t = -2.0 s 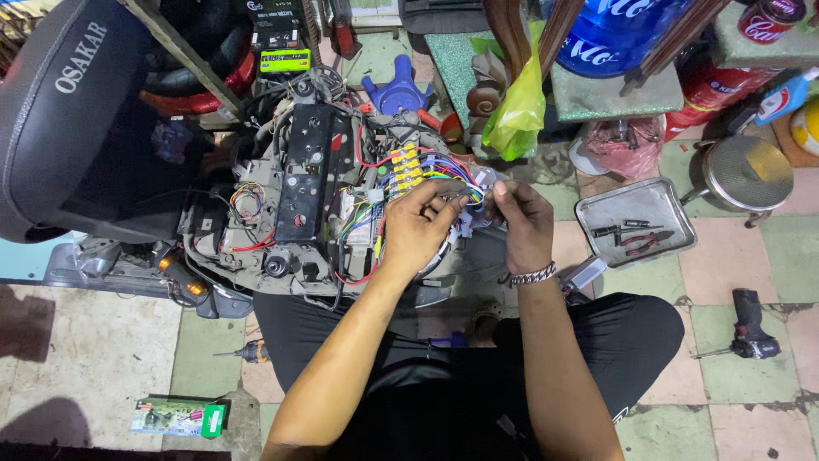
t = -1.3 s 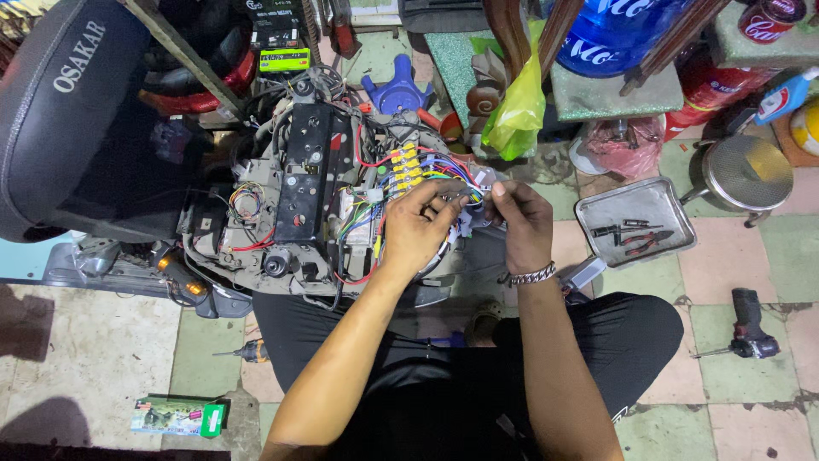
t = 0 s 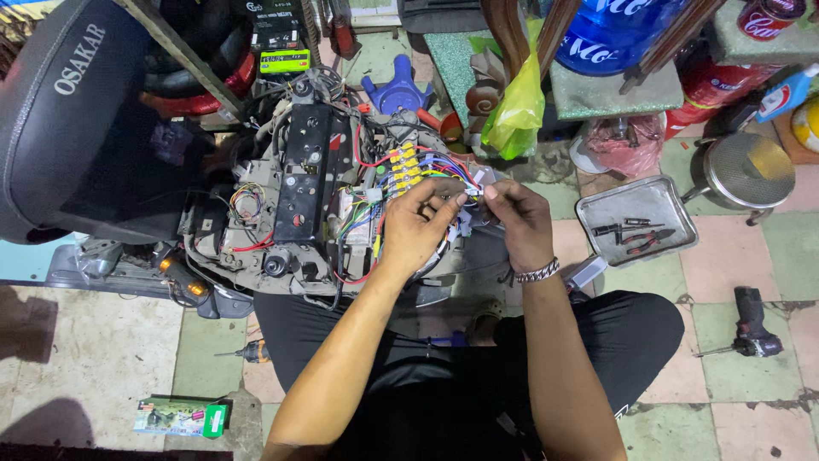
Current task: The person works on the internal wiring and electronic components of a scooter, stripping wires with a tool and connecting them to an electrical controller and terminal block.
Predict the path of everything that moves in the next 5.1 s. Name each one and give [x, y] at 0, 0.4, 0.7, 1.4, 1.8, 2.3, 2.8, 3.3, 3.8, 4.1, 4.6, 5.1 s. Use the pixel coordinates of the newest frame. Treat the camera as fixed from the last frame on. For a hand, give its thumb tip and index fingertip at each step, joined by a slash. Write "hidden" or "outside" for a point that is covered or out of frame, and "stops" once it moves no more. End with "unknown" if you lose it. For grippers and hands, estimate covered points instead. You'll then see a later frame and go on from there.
left hand: [462, 200]/[460, 191] [462, 199]/[461, 192] [462, 199]/[461, 193] [462, 201]/[460, 194] [461, 200]/[462, 193] [461, 200]/[462, 193] [462, 201]/[461, 192] [465, 206]/[461, 188] [460, 200]/[456, 189] [469, 281]/[475, 246] [368, 280]/[355, 262] [386, 283]/[379, 272]
right hand: [488, 193]/[483, 199] [487, 193]/[483, 198] [488, 192]/[483, 200] [487, 193]/[483, 202] [485, 194]/[483, 199] [484, 195]/[481, 198] [484, 193]/[480, 199] [486, 193]/[482, 198] [516, 182]/[503, 190] [525, 206]/[512, 201] [456, 275]/[461, 262] [467, 260]/[481, 246]

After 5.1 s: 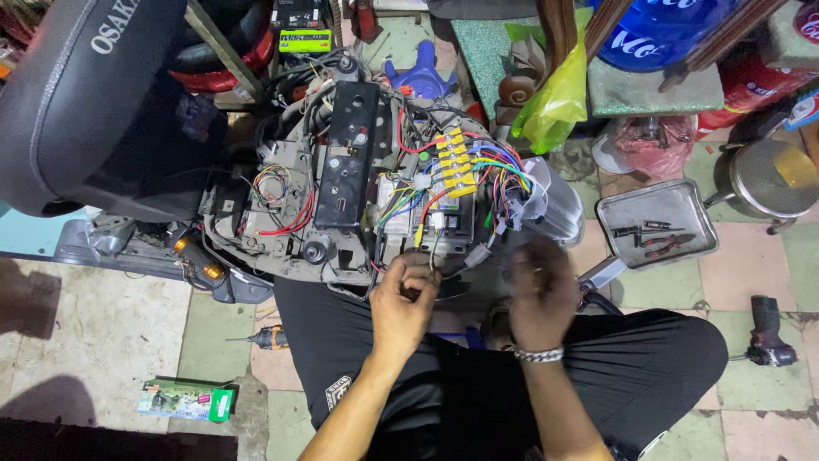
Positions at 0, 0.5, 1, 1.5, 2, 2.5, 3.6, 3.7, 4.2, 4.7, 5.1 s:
left hand: [436, 276]/[428, 265] [496, 216]/[491, 201] [513, 232]/[490, 219] [485, 222]/[486, 211] [478, 215]/[483, 207] [503, 238]/[494, 219] [517, 237]/[516, 226] [509, 211]/[504, 210] [511, 191]/[504, 198] [505, 177]/[497, 180] [525, 175]/[518, 162]
right hand: [520, 256]/[534, 243] [543, 196]/[546, 167] [562, 211]/[556, 200] [507, 259]/[517, 239] [500, 259]/[491, 248] [551, 191]/[547, 158] [537, 192]/[532, 171] [527, 187]/[527, 168] [532, 188]/[526, 172] [532, 181]/[545, 168] [545, 171]/[549, 163]

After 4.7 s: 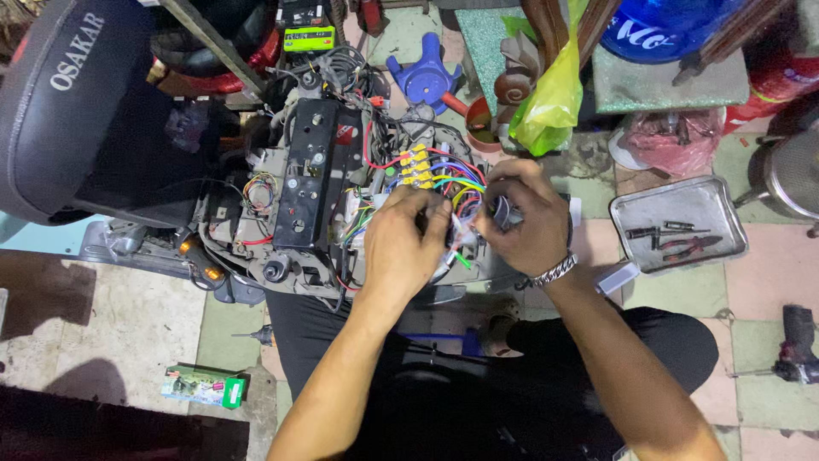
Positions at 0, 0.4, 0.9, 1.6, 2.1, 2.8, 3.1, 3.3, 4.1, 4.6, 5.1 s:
coil of thin multicolored wires: [260, 193] [260, 193] [260, 193] [260, 193] [260, 193] [237, 202] [260, 189] [240, 201] [283, 319] [281, 329] [284, 328]
left hand: [448, 210]/[443, 211] [464, 210]/[459, 195] [482, 212]/[471, 198] [468, 233]/[459, 207] [469, 266]/[459, 245] [217, 222]/[212, 217] [257, 204]/[252, 199] [209, 207]/[219, 211] [240, 357]/[248, 348] [247, 376]/[246, 357] [264, 377]/[238, 364]
right hand: [481, 212]/[493, 199] [496, 200]/[499, 192] [494, 205]/[500, 200] [512, 213]/[516, 204] [484, 263]/[480, 234] [315, 329]/[318, 333] [322, 328]/[317, 316] [305, 337]/[303, 327] [274, 345]/[273, 341] [280, 349]/[295, 353] [288, 336]/[286, 348]

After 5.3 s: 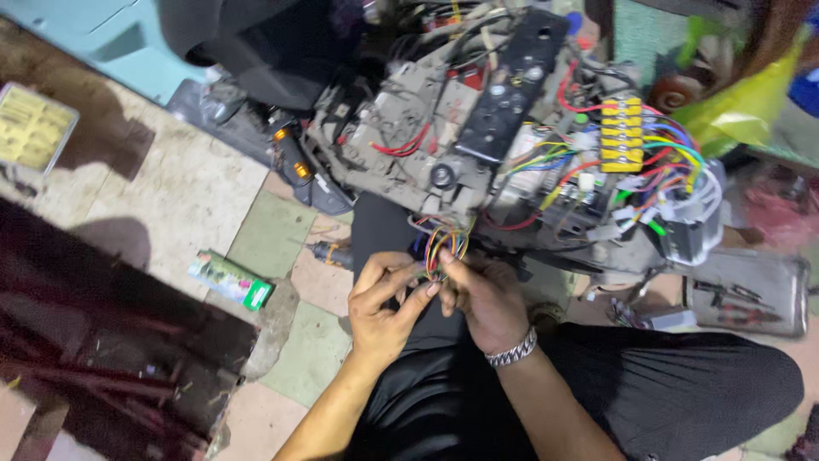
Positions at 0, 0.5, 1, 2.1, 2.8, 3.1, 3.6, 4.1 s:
coil of thin multicolored wires: [445, 251] [553, 279] [566, 282] [571, 277] [546, 280] [555, 276] [555, 276] [526, 288]
left hand: [435, 285]/[423, 265] [522, 305]/[514, 301] [536, 309]/[541, 298] [532, 313]/[541, 295] [513, 290]/[504, 290] [516, 296]/[499, 284] [480, 269]/[473, 259] [490, 296]/[498, 297]
right hand: [450, 258]/[442, 266] [535, 306]/[545, 304] [548, 304]/[557, 303] [561, 302]/[550, 306] [537, 301]/[550, 305] [522, 306]/[524, 298] [537, 303]/[526, 301] [522, 318]/[513, 321]

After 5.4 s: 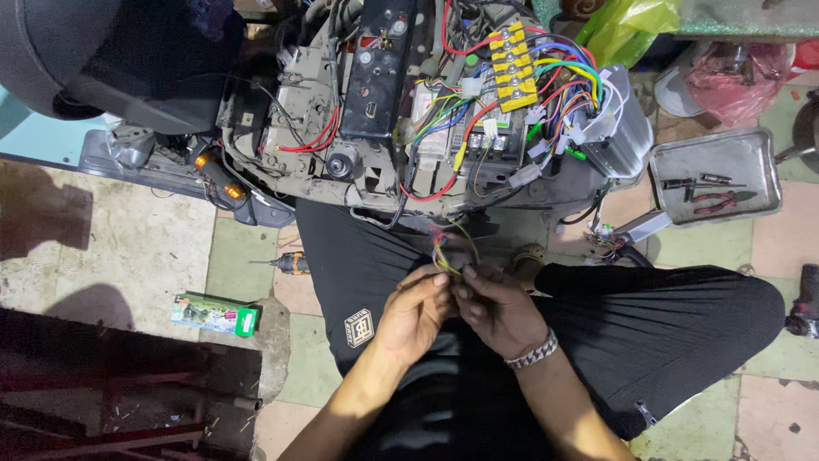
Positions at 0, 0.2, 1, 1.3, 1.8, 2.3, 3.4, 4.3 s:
coil of thin multicolored wires: [453, 250] [468, 238] [484, 233] [487, 234] [498, 235] [516, 286] [490, 270] [618, 316]
left hand: [441, 281]/[447, 272] [440, 280]/[444, 271] [434, 255]/[445, 245] [451, 254]/[454, 249] [454, 267]/[455, 260] [492, 277]/[493, 276] [484, 282]/[479, 274] [604, 284]/[594, 285]
right hand: [471, 271]/[459, 271] [478, 262]/[471, 268] [473, 263]/[468, 259] [471, 262]/[466, 255] [482, 262]/[480, 251] [551, 284]/[567, 277] [538, 294]/[537, 275] [648, 352]/[655, 359]

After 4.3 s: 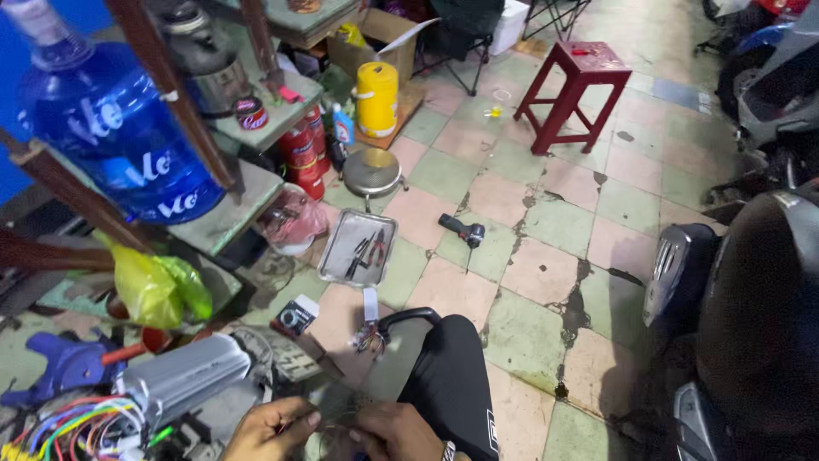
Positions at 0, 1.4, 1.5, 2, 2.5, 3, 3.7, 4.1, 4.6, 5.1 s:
coil of thin multicolored wires: [335, 433] [338, 377] [340, 368] [338, 378] [333, 387] [332, 396] [337, 390] stops
left hand: [316, 421]/[318, 426] [337, 330]/[347, 331] [316, 325]/[325, 322] [311, 320]/[300, 287] [282, 365]/[287, 351] [270, 387]/[275, 369] [302, 381]/[296, 363] [328, 386]/[325, 365] [319, 388]/[331, 370] [312, 393]/[319, 355]
right hand: [356, 436]/[364, 432] [367, 375]/[360, 370] [367, 378]/[360, 377] [361, 390]/[353, 401] [388, 383]/[376, 389] [383, 405]/[378, 410] [368, 404]/[365, 391] [358, 395]/[358, 391] [361, 394]/[363, 391] [360, 387]/[364, 387]

